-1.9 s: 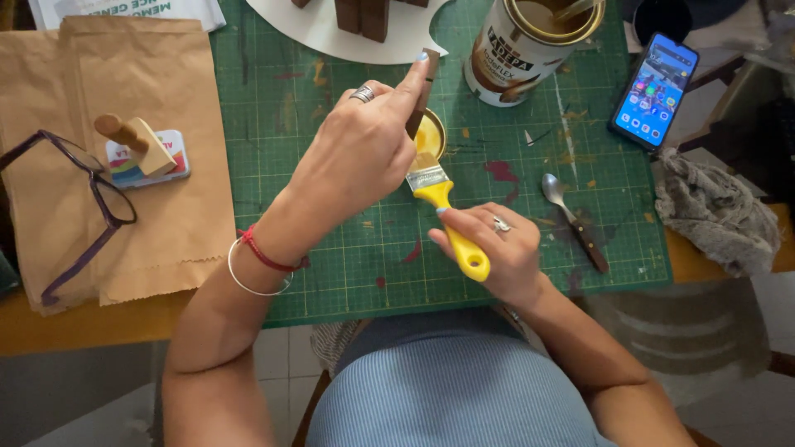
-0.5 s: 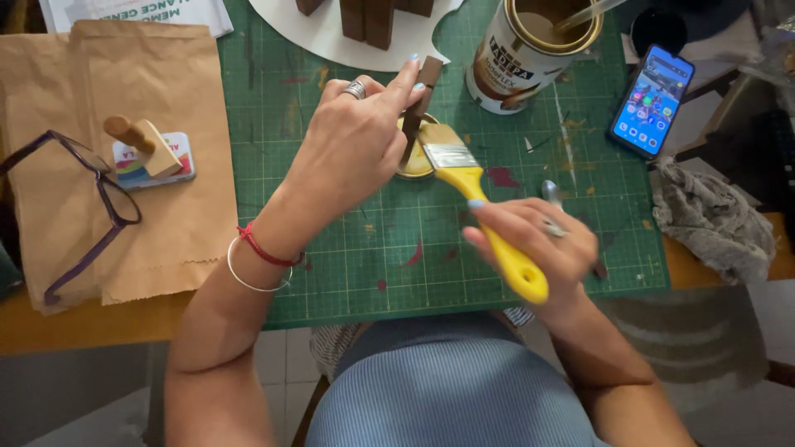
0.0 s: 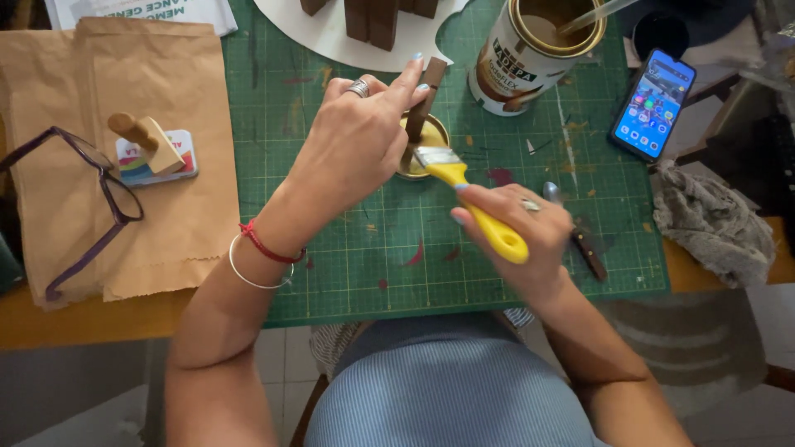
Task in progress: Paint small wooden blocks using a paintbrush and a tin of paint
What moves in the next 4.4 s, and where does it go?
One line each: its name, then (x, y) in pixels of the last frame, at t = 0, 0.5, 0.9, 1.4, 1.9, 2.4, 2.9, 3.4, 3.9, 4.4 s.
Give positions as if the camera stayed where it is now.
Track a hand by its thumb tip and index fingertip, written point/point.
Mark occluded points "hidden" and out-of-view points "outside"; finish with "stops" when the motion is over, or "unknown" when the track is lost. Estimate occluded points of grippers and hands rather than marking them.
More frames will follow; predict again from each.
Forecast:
yellow-handled paintbrush: (465, 192) (488, 218) (483, 205) (504, 169) (503, 140) (570, 114) (583, 79) (603, 67) (598, 92) (576, 128)
brown wooden block: (424, 99) (420, 106) (419, 108) (419, 106) (424, 106) (424, 105) (421, 108) (423, 105) (426, 103) (440, 110)
left hand: (389, 124)/(416, 60) (388, 120)/(413, 53) (387, 121)/(413, 52) (387, 121)/(411, 51) (387, 117)/(413, 49) (385, 120)/(412, 47) (384, 118)/(413, 49) (387, 118)/(413, 49) (410, 116)/(420, 44) (402, 88)/(448, 37)
right hand: (456, 213)/(463, 192) (502, 238)/(495, 224) (491, 222)/(489, 209) (526, 183)/(516, 170) (520, 144)/(511, 131) (587, 117)/(578, 106) (612, 84)/(602, 71) (627, 70)/(614, 58) (621, 98)/(609, 83) (591, 137)/(580, 123)

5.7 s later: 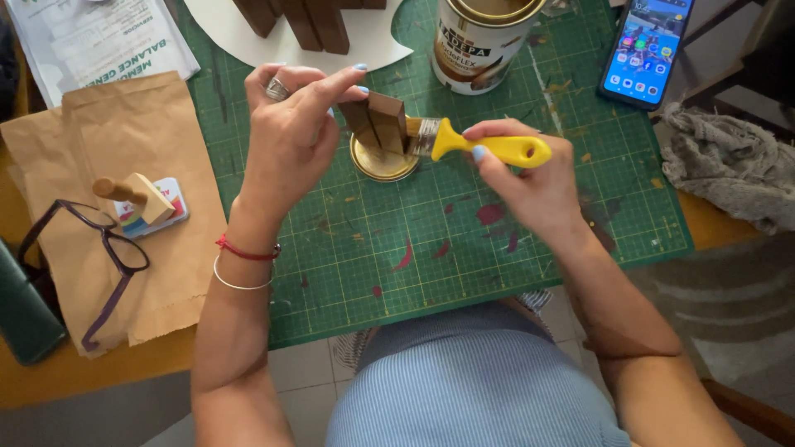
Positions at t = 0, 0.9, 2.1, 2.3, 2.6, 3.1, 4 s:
yellow-handled paintbrush: (470, 144) (460, 173) (435, 121) (429, 110) (469, 74) (448, 53) outside
brown wooden block: (375, 123) (367, 136) (353, 127) stops
left hand: (313, 118)/(355, 74) (363, 140)/(344, 72) (336, 147)/(302, 53) (337, 148)/(299, 52) (335, 148)/(294, 50) (339, 148)/(296, 50) (330, 147)/(290, 47)
right hand: (480, 152)/(468, 139) (474, 187)/(458, 169) (448, 118)/(429, 119) (440, 104)/(419, 102) (480, 70)/(458, 61) (463, 45)/(438, 36) outside

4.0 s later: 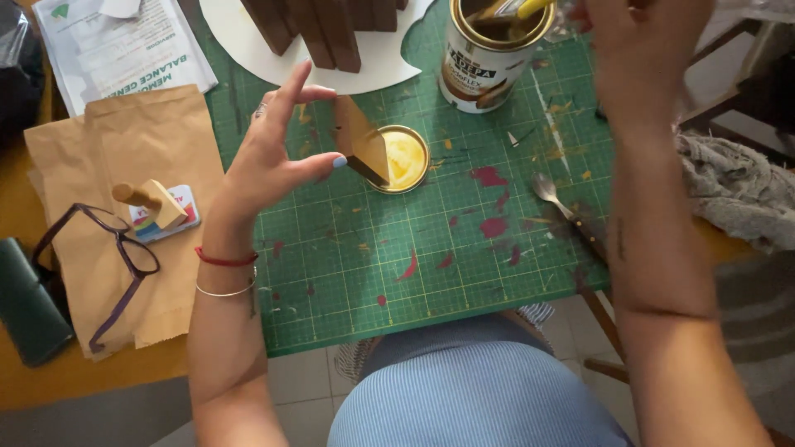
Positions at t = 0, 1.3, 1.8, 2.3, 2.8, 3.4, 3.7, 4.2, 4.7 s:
yellow-handled paintbrush: (528, 9) (465, 127) (466, 128) (453, 127) (445, 117) (464, 107) (463, 121) (483, 125) (476, 132)
left hand: (339, 159)/(306, 65) (338, 160)/(301, 63) (336, 160)/(297, 63) (334, 159)/(297, 62) (335, 159)/(297, 60) (337, 162)/(298, 64) (336, 161)/(297, 64) (326, 161)/(291, 65) (325, 159)/(288, 64)
right hand: outside (517, 126)/(495, 116) (509, 123)/(488, 115) (497, 125)/(478, 115) (489, 110)/(470, 104) (503, 99)/(484, 93) (496, 113)/(477, 110) (514, 117)/(496, 114) (507, 119)/(490, 118)

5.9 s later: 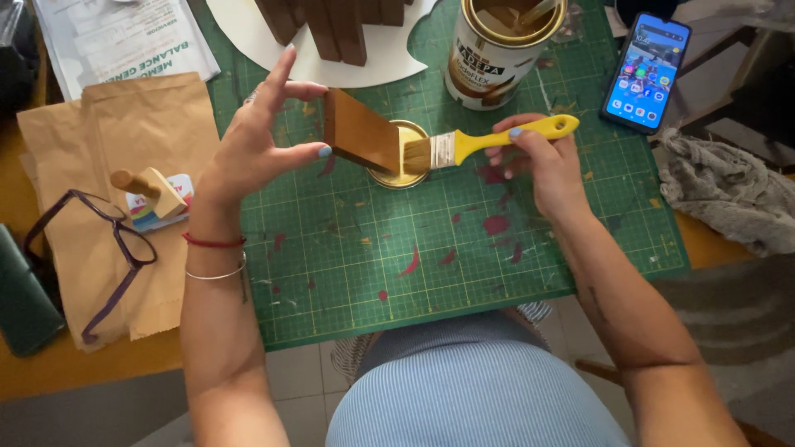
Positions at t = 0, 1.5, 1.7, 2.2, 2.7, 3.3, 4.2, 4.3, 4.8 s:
yellow-handled paintbrush: (487, 140) (485, 129) (484, 126) (494, 122) (424, 116) (460, 119) (484, 124) (488, 128) (536, 113)
left hand: (326, 150)/(290, 52) (308, 162)/(289, 67) (308, 163)/(288, 67) (309, 161)/(287, 67) (311, 161)/(288, 67) (312, 161)/(289, 68) (309, 160)/(286, 71) (309, 162)/(287, 71) (330, 185)/(333, 100)
right hand: (514, 134)/(497, 130) (511, 122)/(493, 118) (511, 121)/(492, 114) (521, 120)/(505, 114) (455, 108)/(438, 106) (488, 111)/(471, 106) (517, 117)/(498, 113) (521, 117)/(503, 115) (577, 110)/(556, 100)

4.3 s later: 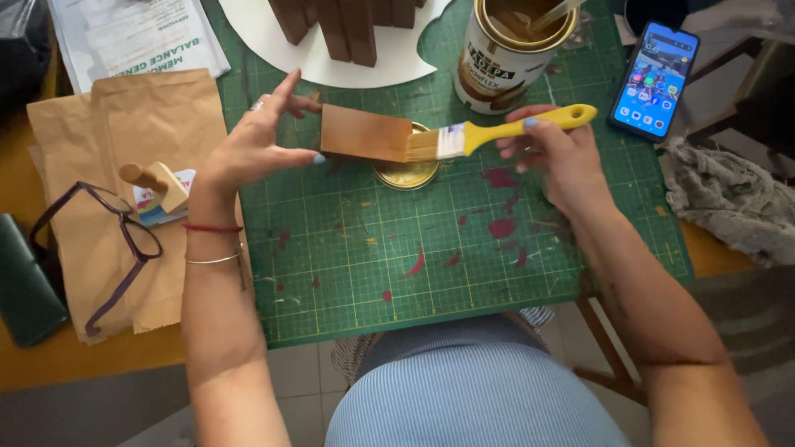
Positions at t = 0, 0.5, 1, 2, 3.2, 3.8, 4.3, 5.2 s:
yellow-handled paintbrush: (497, 132) (546, 117) (505, 111) (464, 112) (474, 113) (508, 108) (514, 104) (490, 104)
brown wooden block: (366, 134) (380, 142) (374, 166) (373, 167) (374, 167) (391, 152) (383, 154) (384, 153)
left hand: (317, 159)/(299, 69) (338, 183)/(345, 98) (340, 187)/(361, 191) (325, 182)/(363, 197) (333, 174)/(371, 195) (343, 165)/(372, 152) (342, 163)/(378, 165) (338, 162)/(368, 164)
right hand: (531, 121)/(512, 119) (589, 116)/(568, 105) (547, 100)/(528, 93) (504, 97)/(482, 95) (512, 100)/(490, 97) (548, 101)/(524, 96) (556, 98)/(533, 92) (533, 97)/(510, 91)

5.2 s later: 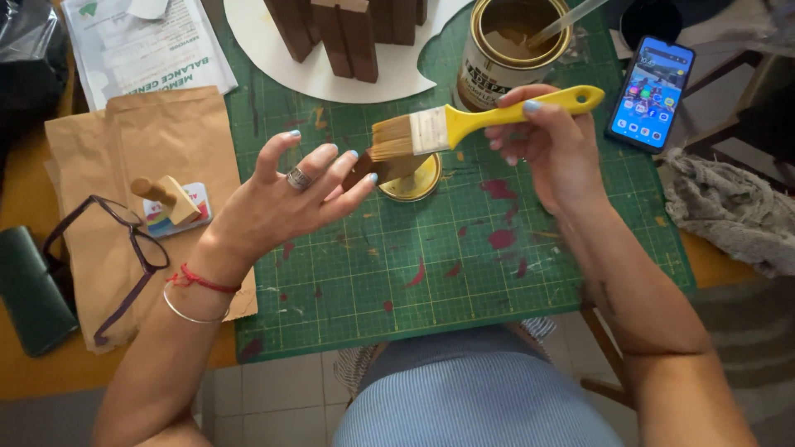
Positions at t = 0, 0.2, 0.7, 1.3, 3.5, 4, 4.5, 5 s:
yellow-handled paintbrush: (484, 118) (506, 120) (526, 124) (544, 133) (544, 143) (541, 139) (545, 145) (542, 147)
left hand: (339, 175)/(367, 177) (340, 175)/(366, 177) (335, 161)/(363, 149) (344, 185)/(356, 130) unknown
right hand: (526, 111)/(504, 105) (542, 113)/(522, 107) (560, 120)/(541, 114) (582, 131)/(564, 120) (587, 137)/(566, 131) (583, 135)/(562, 130) (587, 140)/(566, 134) (585, 142)/(564, 135)

